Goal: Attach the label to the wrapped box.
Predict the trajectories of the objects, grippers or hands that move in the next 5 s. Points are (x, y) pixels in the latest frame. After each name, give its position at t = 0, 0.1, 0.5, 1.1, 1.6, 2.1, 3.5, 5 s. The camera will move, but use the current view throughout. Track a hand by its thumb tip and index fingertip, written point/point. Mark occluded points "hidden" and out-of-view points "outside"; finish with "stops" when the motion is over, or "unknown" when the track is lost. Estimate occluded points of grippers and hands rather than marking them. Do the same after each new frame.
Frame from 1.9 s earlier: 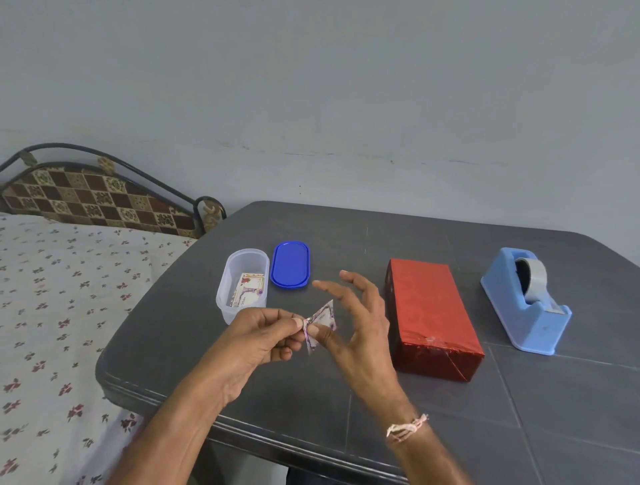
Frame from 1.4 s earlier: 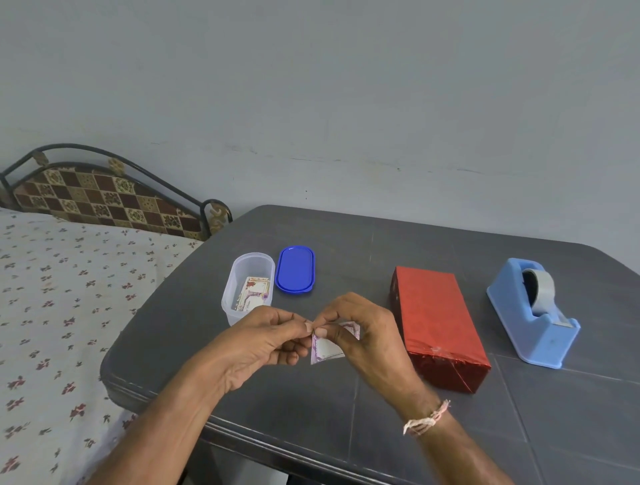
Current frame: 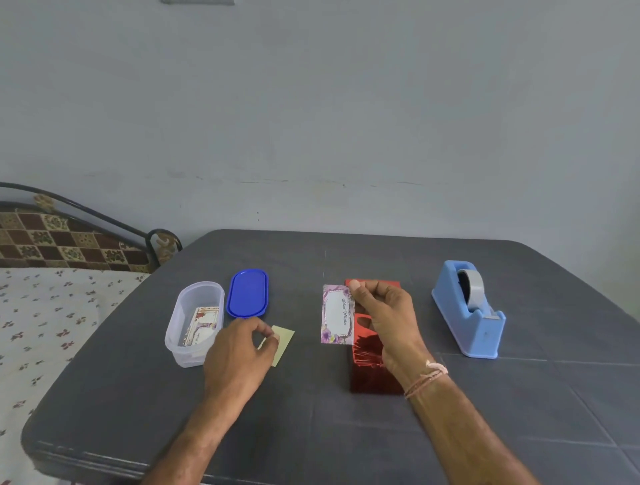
floral gift label: (337, 314) (337, 320) (340, 330) (363, 295) (375, 283) (377, 291) stops
left hand: (273, 333)/(272, 331) (277, 326)/(276, 321) (328, 298)/(328, 301) (343, 280)/(344, 280) (356, 273)/(338, 273) (359, 283)/(343, 279) (354, 295)/(352, 285) (185, 315)/(175, 330)
right hand: (351, 283)/(349, 293) (346, 283)/(345, 297) (331, 283)/(333, 295) (383, 296)/(383, 296) (391, 277)/(410, 264) (393, 284)/(407, 269) (389, 293)/(388, 286) (241, 300)/(255, 298)

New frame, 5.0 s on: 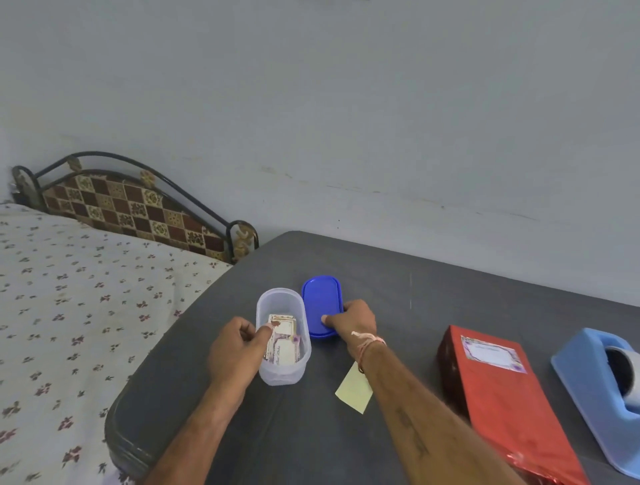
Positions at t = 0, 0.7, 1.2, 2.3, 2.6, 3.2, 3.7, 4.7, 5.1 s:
floral gift label: (492, 354) (492, 354) (492, 354) (492, 354) (492, 354) (492, 354) (492, 354) (492, 354) (481, 323)
clear plastic container: (283, 336) (300, 337) (314, 345) (303, 359) (308, 374) hidden hidden (273, 364) (273, 364)
blue oval lid: (322, 304) (314, 288) (323, 287) (320, 325) (341, 362) (344, 381) (318, 361) (275, 326) (275, 326)
red wrapped box: (505, 408) (505, 408) (505, 408) (505, 408) (505, 408) (505, 408) (505, 408) (505, 408) (477, 371)
left hand: (269, 327)/(258, 341) (269, 313)/(300, 315) (280, 322)/(313, 320) (300, 313)/(314, 318) (313, 327)/(345, 339) (322, 339)/(324, 391) (305, 345)/(313, 367) (444, 370)/(421, 356) (478, 390)/(474, 370)
right hand: (322, 318)/(335, 319) (317, 313)/(316, 305) (334, 319)/(329, 305) (321, 361)/(320, 324) (345, 338)/(352, 320) (371, 292)/(362, 331) (344, 347)/(337, 346) (475, 367)/(498, 344) (500, 386)/(495, 376)

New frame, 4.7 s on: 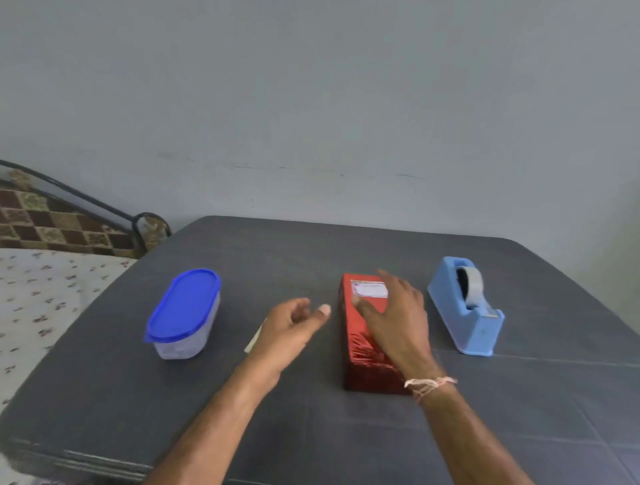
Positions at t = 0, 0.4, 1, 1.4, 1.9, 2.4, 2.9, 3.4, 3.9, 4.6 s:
floral gift label: (369, 289) (362, 265) (280, 233) stops
yellow backing paper: (253, 341) (253, 341) (253, 341) (253, 341) (253, 341) (253, 341) (253, 341) (253, 341) (268, 338) (271, 346)
red wrapped box: (366, 338) (369, 303) (278, 259) stops
blue tape dispenser: (466, 305) (466, 305) (466, 305) (466, 305) (466, 305) (534, 327) (584, 347) stops
left hand: (327, 306)/(315, 301) (356, 316)/(355, 303) (267, 265)/(263, 261) (349, 259)/(328, 247) (475, 315)/(458, 301) (557, 349)/(551, 329) (615, 370)/(590, 352) (418, 317)/(401, 299) (263, 348)/(239, 327) (269, 349)/(264, 338)
right hand: (352, 299)/(372, 279) (375, 310)/(375, 305) (279, 263)/(293, 257) (351, 252)/(359, 247) (510, 297)/(501, 298) (574, 331)/(547, 327) (639, 356)/(610, 350) (436, 308)/(436, 294) (271, 330)/(276, 308) (287, 335)/(279, 336)

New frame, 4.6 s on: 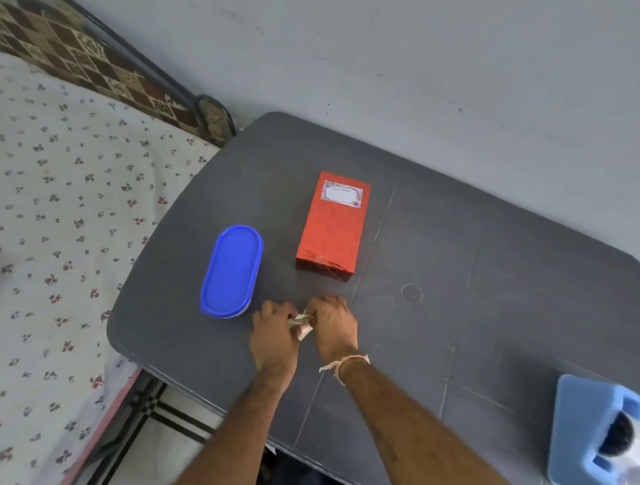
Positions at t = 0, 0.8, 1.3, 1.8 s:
yellow backing paper: (301, 324) (615, 405) hidden hidden
left hand: (298, 326)/(296, 317) (627, 406)/(616, 412) outside outside
right hand: (317, 320)/(310, 317) (639, 408)/(615, 404) outside outside

